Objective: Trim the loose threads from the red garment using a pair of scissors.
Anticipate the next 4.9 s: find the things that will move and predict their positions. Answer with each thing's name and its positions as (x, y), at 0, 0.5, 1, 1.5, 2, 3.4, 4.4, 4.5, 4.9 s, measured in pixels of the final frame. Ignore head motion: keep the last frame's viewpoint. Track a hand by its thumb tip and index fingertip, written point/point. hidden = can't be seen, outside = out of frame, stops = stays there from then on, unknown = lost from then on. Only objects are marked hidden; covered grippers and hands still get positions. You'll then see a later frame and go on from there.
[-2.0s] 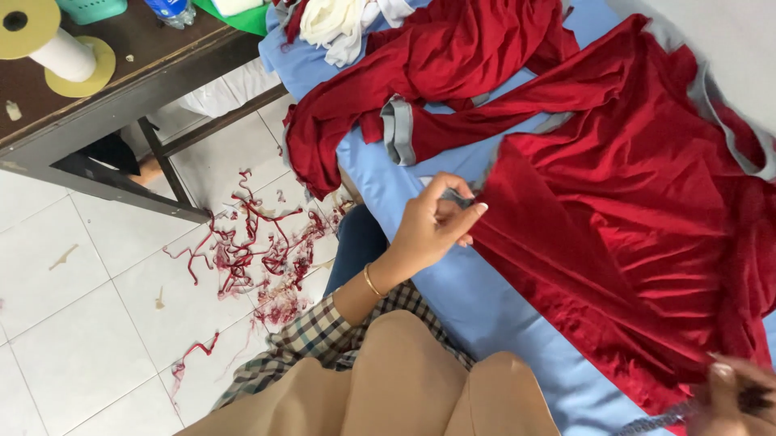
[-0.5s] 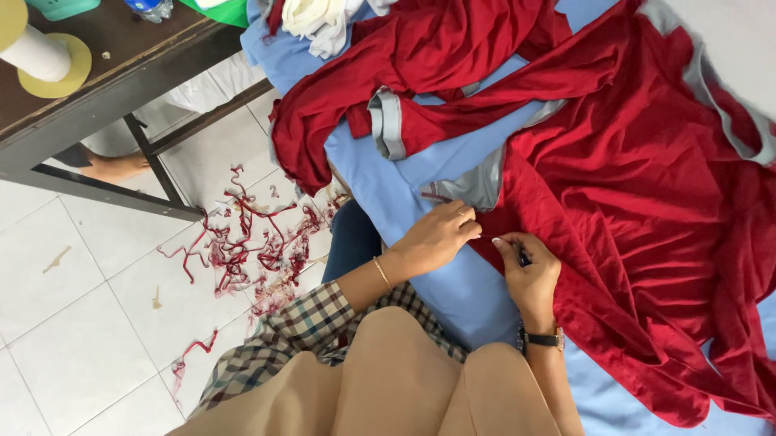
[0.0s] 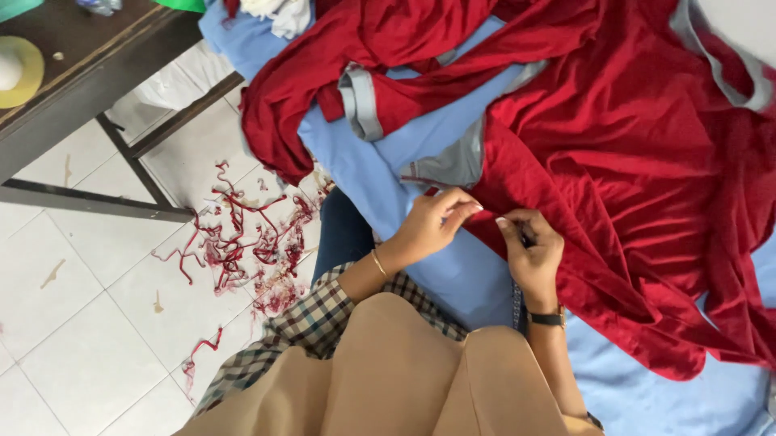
red shirt with gray trim: (624, 170) (628, 168) (629, 163) (632, 163) (636, 162) (644, 168) (645, 166) (644, 166) (632, 164)
small dark thread snips with chain: (525, 236) (524, 236) (524, 232) (497, 234) (489, 230) (487, 232) (530, 226) (518, 231) (497, 234)
left hand: (481, 208)/(480, 205) (471, 203)/(474, 196) (467, 200)/(470, 200) (471, 201)/(471, 204) (471, 205)/(468, 205) (467, 202)/(466, 206) (469, 201)/(468, 209) (467, 201)/(466, 209) (412, 206)/(410, 219)
right hand: (504, 219)/(505, 219) (494, 216)/(499, 221) (499, 212)/(505, 213) (482, 230)/(490, 237) (476, 226)/(488, 236) (474, 230)/(487, 233) (484, 232)/(512, 197) (480, 243)/(497, 215) (474, 233)/(487, 239)

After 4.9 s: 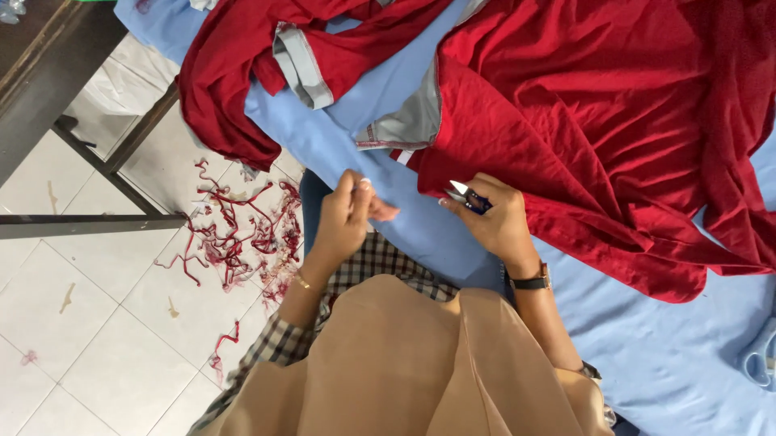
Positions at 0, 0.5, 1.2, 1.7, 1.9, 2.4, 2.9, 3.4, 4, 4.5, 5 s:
small dark thread snips with chain: (469, 199) (480, 199) (479, 198) (473, 194) (475, 194) (478, 195) (478, 194) (480, 197) (513, 199) (514, 199) (562, 195)
left hand: (371, 186)/(374, 200) (358, 218)/(354, 193) (459, 185)/(458, 175) (463, 186)/(466, 180) (461, 185)/(464, 179) (461, 185)/(463, 180) (462, 185)/(462, 179) (465, 185)/(465, 180) (467, 181)/(466, 173) (471, 180)/(469, 171) (433, 169)/(430, 141)
right hand: (446, 202)/(459, 205) (450, 198)/(459, 205) (479, 192)/(466, 207) (468, 193)/(460, 207) (471, 192)/(462, 209) (472, 191)/(465, 209) (472, 191)/(466, 211) (474, 191)/(467, 212) (473, 191)/(484, 186) (487, 188)/(487, 193) (520, 179)/(528, 168)

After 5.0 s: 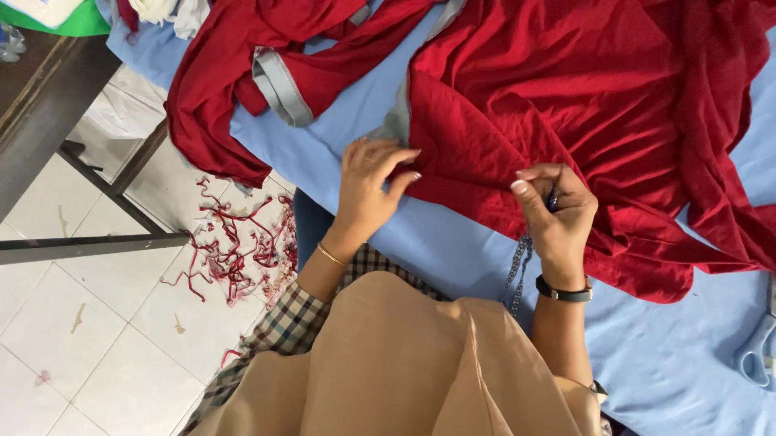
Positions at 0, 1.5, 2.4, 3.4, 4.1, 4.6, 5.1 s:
red shirt with gray trim: (572, 103) (607, 106) (609, 107) (610, 111) (611, 109) (618, 97) (596, 86)
small dark thread snips with chain: (553, 197) (498, 190) (513, 189) (517, 190) (516, 191) (516, 195) (526, 215)
left hand: (424, 177)/(419, 150) (445, 184)/(443, 182) (450, 177)/(453, 168) (481, 183)/(477, 182) (476, 181)/(474, 179) (469, 182)/(467, 181) (470, 204)/(469, 205)
right hand: (511, 183)/(518, 172) (481, 182)/(470, 177) (489, 184)/(494, 178) (491, 187)/(499, 177) (489, 187)/(497, 180) (489, 188)/(496, 181) (503, 199)/(508, 197)

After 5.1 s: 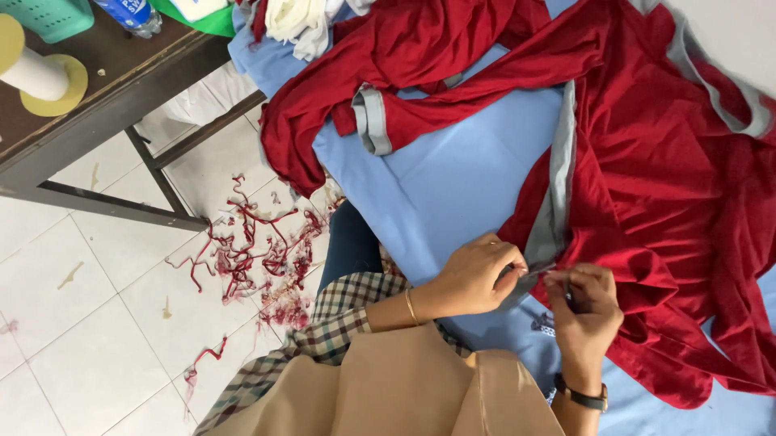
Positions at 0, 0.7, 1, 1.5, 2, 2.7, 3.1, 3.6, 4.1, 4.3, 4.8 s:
red shirt with gray trim: (661, 200) (655, 201) (652, 202) (652, 207) (652, 207) (638, 208) (643, 209) (648, 206) stops
small dark thread snips with chain: (570, 297) (560, 297) (571, 298) (558, 309) (555, 301) (545, 315) (528, 279) (543, 287) (542, 288) (542, 281) (512, 278)
left hand: (518, 272)/(516, 274) (526, 282)/(523, 285) (532, 288)/(535, 283) (538, 292)/(537, 292) (541, 298)/(539, 297) (361, 232)/(344, 207) (492, 274)/(494, 265) (486, 265)/(486, 266) (480, 257)/(483, 256) (480, 256)/(485, 257) (474, 253)/(476, 255)
right hand: (550, 276)/(555, 276) (539, 295)/(539, 302) (558, 295)/(561, 296) (554, 312)/(568, 309) (557, 305)/(567, 307) (526, 310)/(525, 284) (502, 274)/(501, 269) (517, 273)/(519, 279) (517, 274)/(522, 280) (515, 267)/(529, 264) (484, 265)/(493, 255)

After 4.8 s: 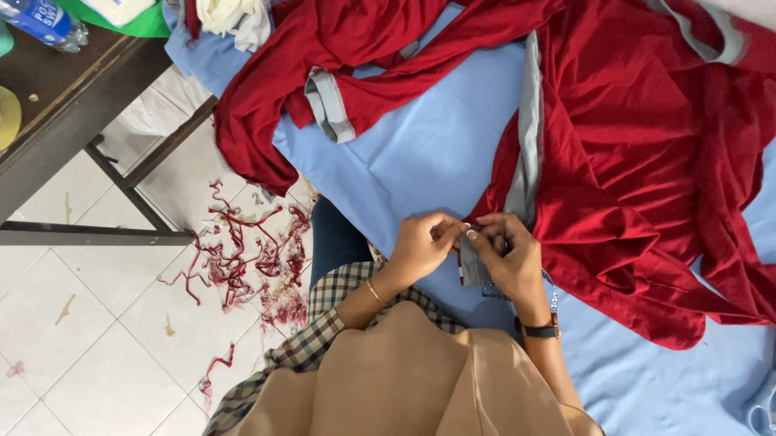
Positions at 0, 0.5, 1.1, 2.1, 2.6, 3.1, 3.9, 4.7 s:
small dark thread snips with chain: (502, 243) (497, 243) (476, 235) (463, 414) (540, 245) (555, 251) (539, 284) (538, 307)
left hand: (462, 224)/(464, 226) (456, 222)/(463, 225) (461, 221)/(461, 224) (448, 214)/(453, 232) (290, 199)/(274, 191) (490, 247)/(492, 213) (516, 270)/(523, 262) (488, 270)/(509, 264)
right hand: (473, 235)/(480, 223) (481, 238)/(485, 238) (472, 242)/(486, 248) (476, 380)/(435, 390) (515, 235)/(521, 235) (524, 247)/(523, 243) (515, 271)/(521, 274) (520, 299)/(520, 300)

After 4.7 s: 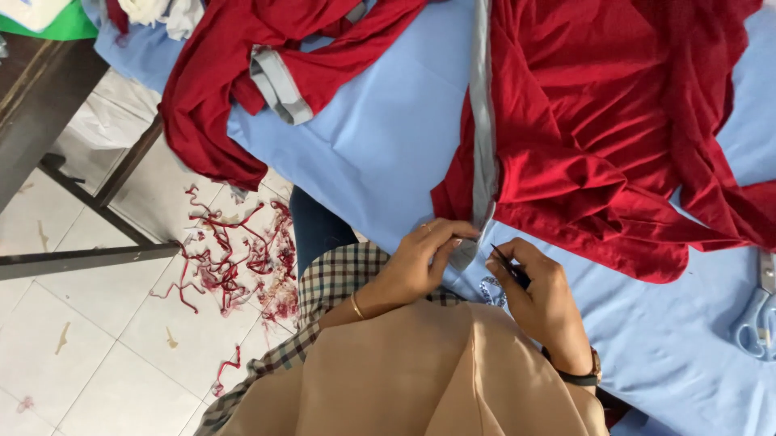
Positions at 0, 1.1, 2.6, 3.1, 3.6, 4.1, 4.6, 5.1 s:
red shirt with gray trim: (588, 92) (585, 105) (605, 99) (597, 101) (595, 104) (592, 110) (585, 104) (558, 89)
small dark thread snips with chain: (512, 268) (479, 245) (556, 261) (542, 260) (512, 249) (510, 247) (536, 266) (455, 168)
left hand: (456, 238)/(476, 229) (440, 216)/(444, 216) (518, 240)/(520, 240) (502, 231)/(503, 232) (504, 230)/(505, 228) (505, 233)/(505, 232) (417, 212)/(422, 215) (332, 186)/(340, 187)
right hand: (493, 263)/(494, 263) (456, 244)/(476, 237) (526, 254)/(535, 247) (509, 253)/(521, 245) (507, 256)/(520, 255) (508, 252)/(521, 260) (508, 266)/(517, 262) (434, 178)/(444, 154)

